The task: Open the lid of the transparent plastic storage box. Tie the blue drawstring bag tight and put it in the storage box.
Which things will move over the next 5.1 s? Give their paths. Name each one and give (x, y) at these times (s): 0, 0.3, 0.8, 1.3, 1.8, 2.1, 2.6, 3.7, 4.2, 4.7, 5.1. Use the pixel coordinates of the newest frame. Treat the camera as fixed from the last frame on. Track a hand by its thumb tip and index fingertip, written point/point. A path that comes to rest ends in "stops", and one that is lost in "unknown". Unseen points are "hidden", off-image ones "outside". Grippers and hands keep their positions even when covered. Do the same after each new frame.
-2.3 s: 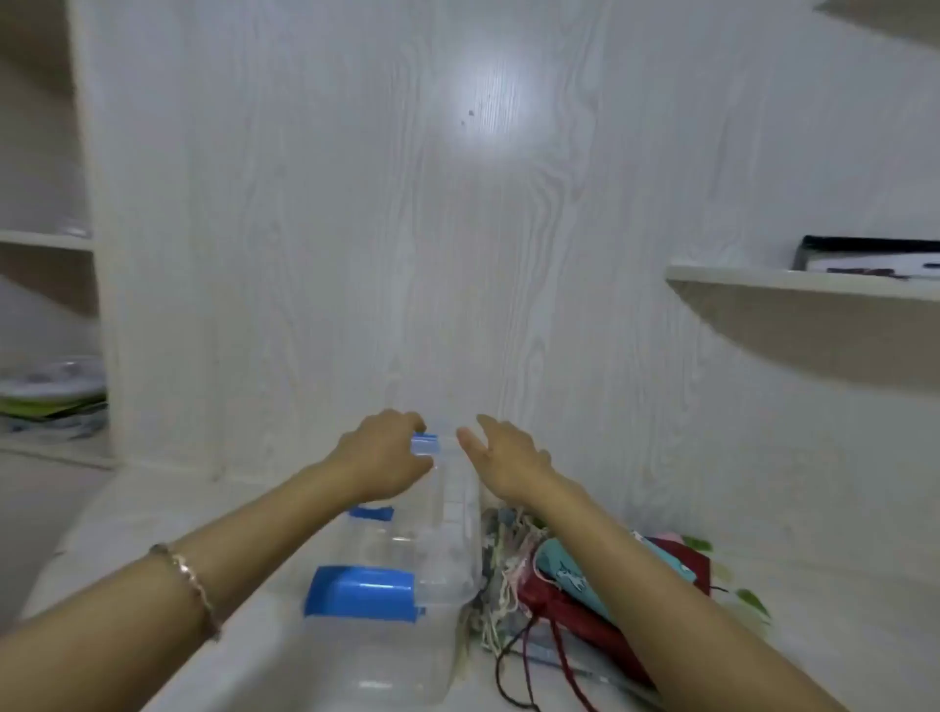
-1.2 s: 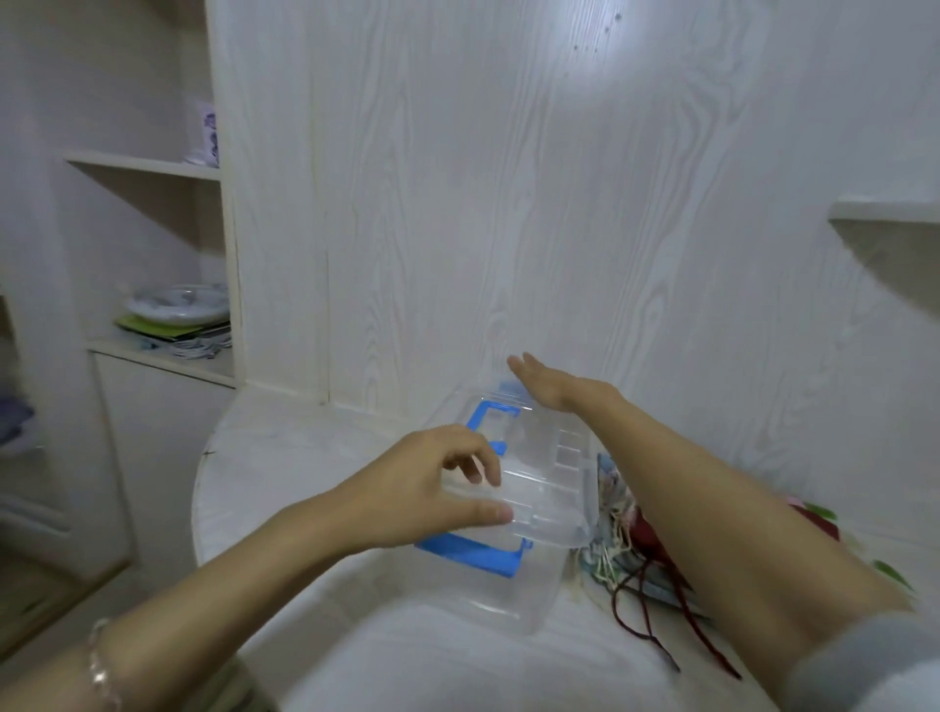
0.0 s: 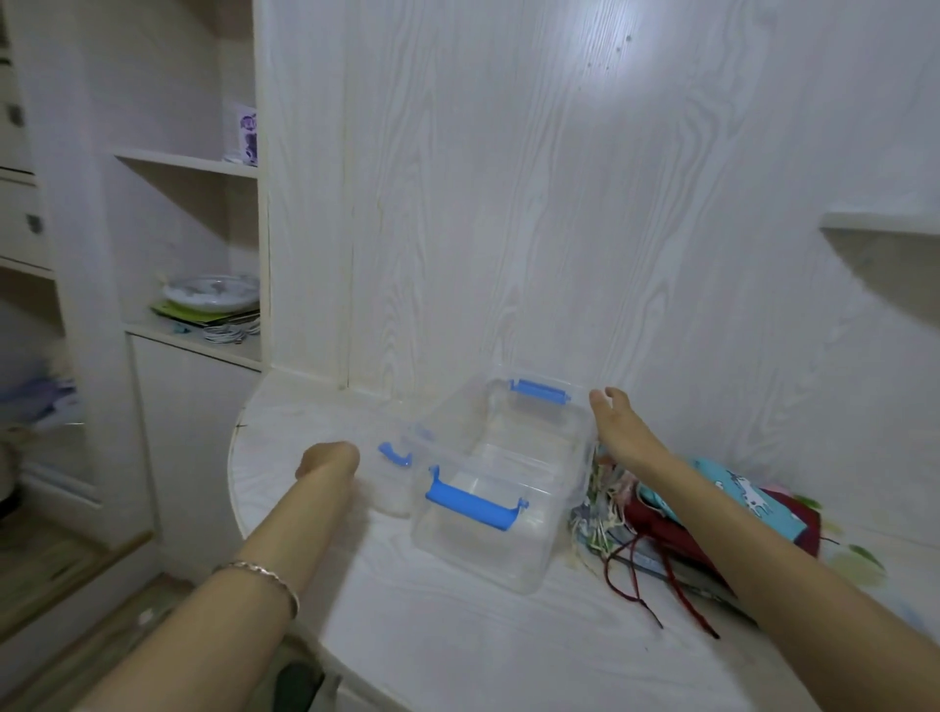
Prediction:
clear plastic lid with blue handle: (419, 447) (398, 448) stops
blue unicorn drawstring bag: (734, 499) (734, 499) (734, 499) (773, 508) (827, 507) (812, 572) (833, 594) (787, 673) (780, 692) (802, 694) (809, 698)
right hand: (595, 390)/(607, 387) (597, 390)/(605, 387) (718, 480)/(686, 463) (696, 522)/(683, 491) (785, 452)/(786, 416) (786, 480)/(753, 466) (860, 502)/(824, 501) (703, 566)/(714, 600) (721, 559)/(717, 552) (726, 568)/(722, 579) (738, 565)/(729, 552)

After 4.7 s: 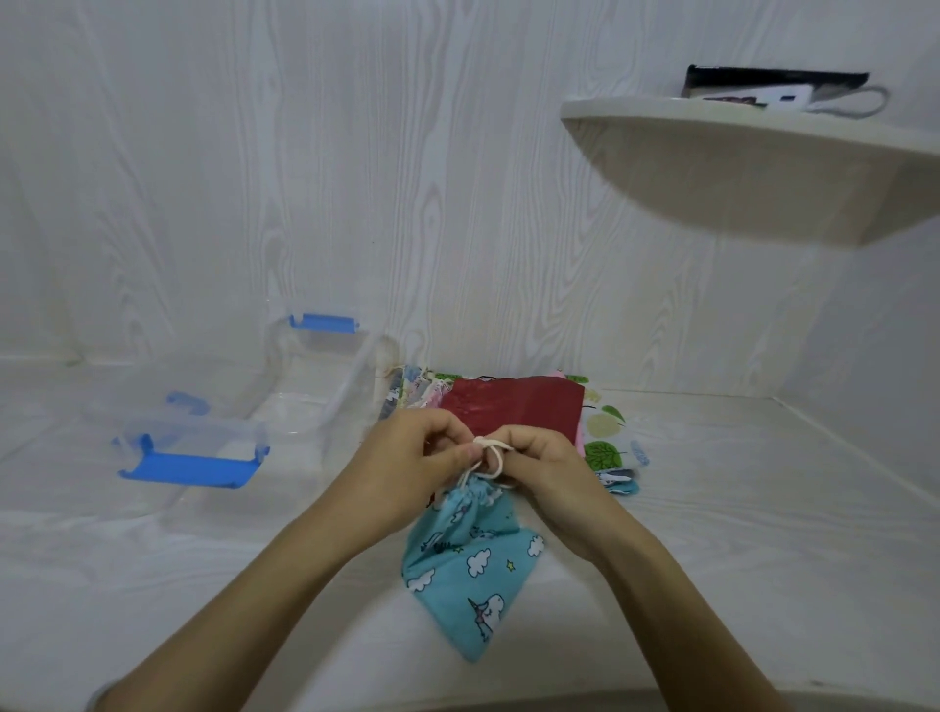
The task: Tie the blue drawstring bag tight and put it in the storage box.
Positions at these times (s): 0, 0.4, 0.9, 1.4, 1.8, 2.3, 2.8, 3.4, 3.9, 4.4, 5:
blue unicorn drawstring bag: (472, 564) (470, 569) (455, 557) (471, 526) (462, 573) (473, 566) (465, 554) (469, 562) (462, 552) (472, 553) (471, 562)
left hand: (484, 447)/(483, 460) (467, 437)/(470, 449) (471, 440)/(471, 453) (403, 365)/(421, 404) (480, 377)/(503, 387) (466, 458)/(464, 435) (485, 467)/(487, 470) (475, 443)/(477, 458) (470, 439)/(473, 455) (473, 446)/(479, 454) (466, 452)/(474, 463)
right hand: (476, 457)/(469, 469) (479, 453)/(470, 443) (491, 407)/(460, 425) (545, 404)/(517, 407) (445, 461)/(452, 504) (480, 437)/(467, 457) (480, 441)/(469, 453) (475, 451)/(462, 454) (474, 450)/(454, 453) (479, 448)/(472, 445) (464, 480)/(472, 512)

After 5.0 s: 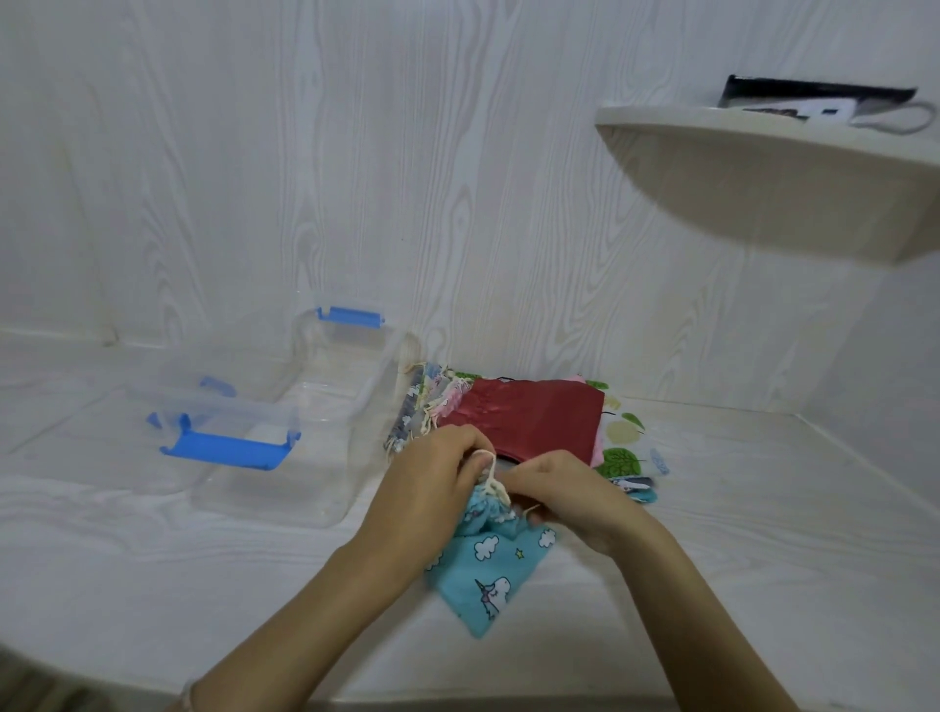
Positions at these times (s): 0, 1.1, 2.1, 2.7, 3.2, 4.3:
blue unicorn drawstring bag: (489, 558) (484, 556) (490, 559) (502, 436) (287, 257) (271, 460)
left hand: (489, 449)/(497, 460) (493, 479)/(477, 446) (485, 454)/(488, 474) (495, 358)/(491, 371) (275, 199)/(363, 285) (281, 440)/(273, 444)
right hand: (485, 477)/(491, 510) (485, 475)/(478, 478) (488, 460)/(485, 462) (507, 365)/(512, 360) (344, 226)/(352, 247) (340, 420)/(346, 411)

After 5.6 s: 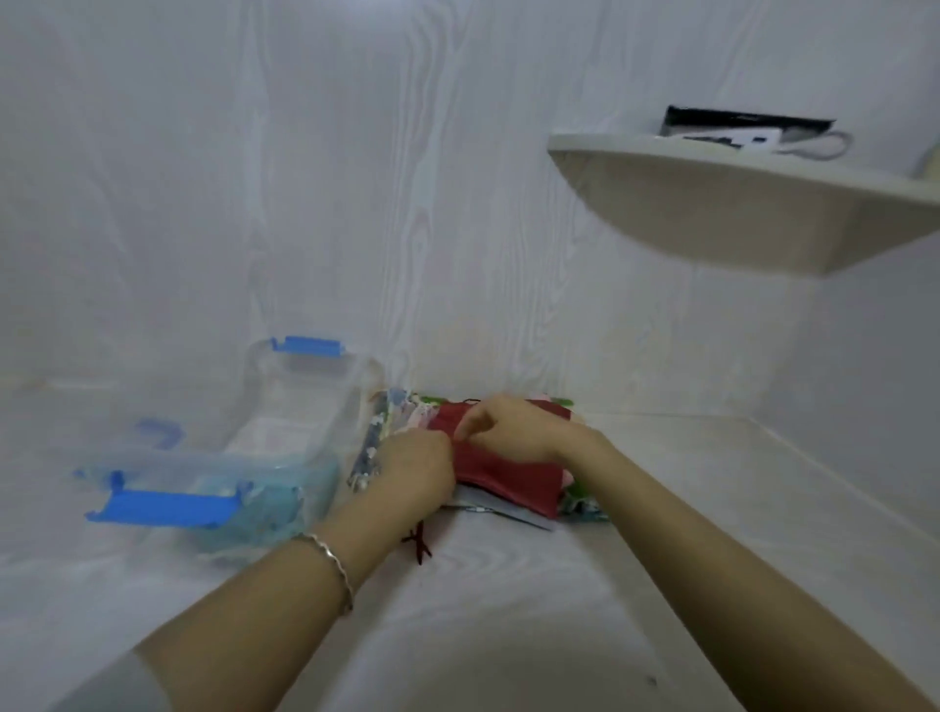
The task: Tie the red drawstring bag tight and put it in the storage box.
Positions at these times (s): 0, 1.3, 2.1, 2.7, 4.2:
red satin drawstring bag: (502, 465) (565, 445) (535, 444) (491, 440) (487, 598)
left hand: (432, 459)/(438, 451) (463, 447)/(468, 458) (419, 340)/(436, 370) (332, 320)/(334, 346) (525, 419)/(538, 441)
right hand: (479, 442)/(457, 446) (600, 365)/(577, 388) (611, 378)/(593, 386) (629, 411)/(617, 409) (476, 518)/(464, 525)

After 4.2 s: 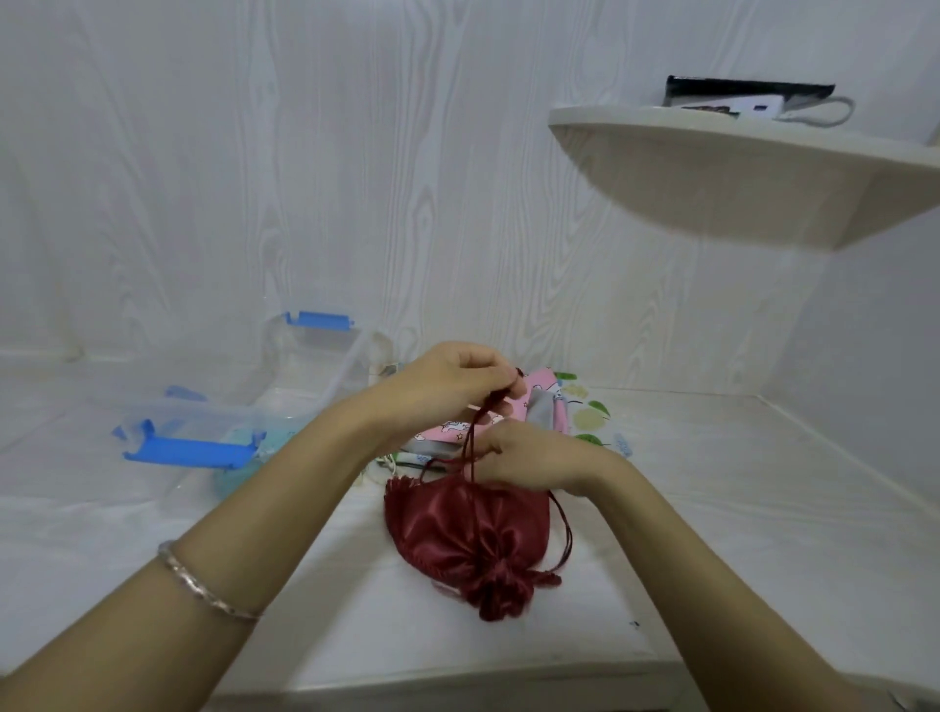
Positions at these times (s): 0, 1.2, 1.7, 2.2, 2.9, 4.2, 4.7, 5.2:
red satin drawstring bag: (473, 536) (481, 516) (470, 530) (476, 551) (496, 515) (503, 524) (496, 524) (493, 535)
left hand: (512, 377)/(524, 397) (482, 441)/(478, 478) (476, 448)/(458, 487) (468, 457)/(466, 495) (428, 408)/(430, 437) (509, 484)/(505, 471) (491, 472)/(494, 490) (495, 483)/(493, 502)
right hand: (468, 472)/(457, 478) (508, 478)/(515, 460) (519, 479)/(463, 439) (466, 490)/(455, 441) (559, 432)/(543, 441) (504, 450)/(486, 473) (495, 482)/(503, 481) (508, 494)/(491, 496)

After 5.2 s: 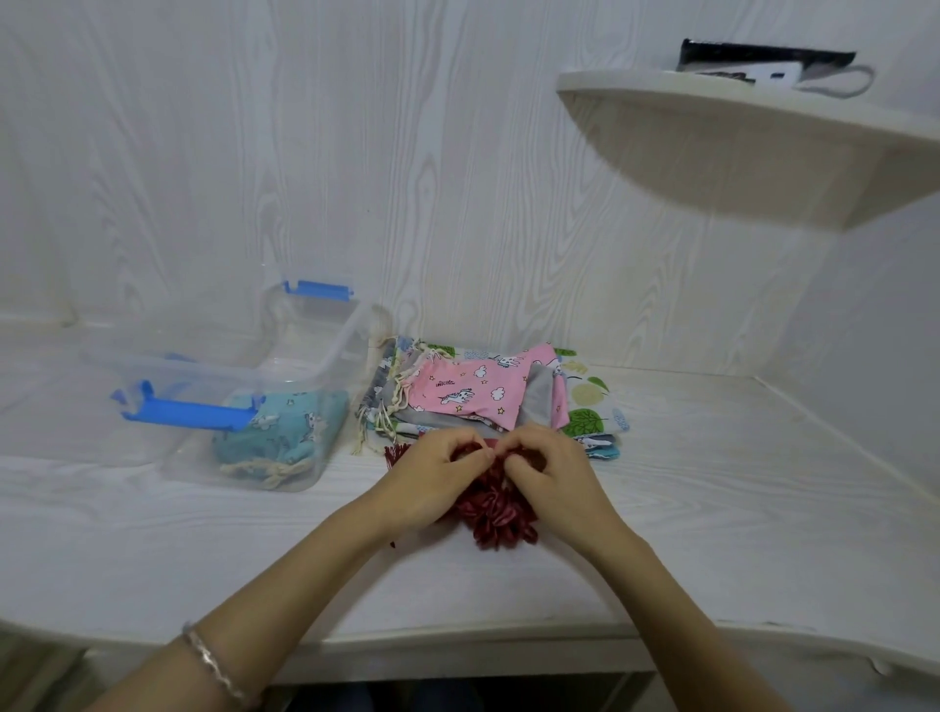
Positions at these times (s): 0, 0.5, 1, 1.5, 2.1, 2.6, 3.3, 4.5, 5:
red satin drawstring bag: (491, 502) (491, 493) (490, 487) (491, 465) (473, 508) (468, 506) (468, 500) (481, 508) (476, 515)
left hand: (495, 452)/(492, 470) (488, 436)/(495, 454) (487, 429)/(500, 447) (439, 409)/(450, 439) (442, 446)/(430, 463) (420, 489)/(405, 515) (420, 459)/(396, 479) (492, 470)/(485, 453) (463, 438)/(474, 418)
right hand: (507, 463)/(490, 464) (493, 455)/(509, 431) (488, 443)/(488, 444) (546, 457)/(549, 471) (460, 475)/(507, 504) (442, 483)/(495, 507) (454, 466)/(467, 494) (477, 435)/(468, 423) (476, 461)/(455, 450)

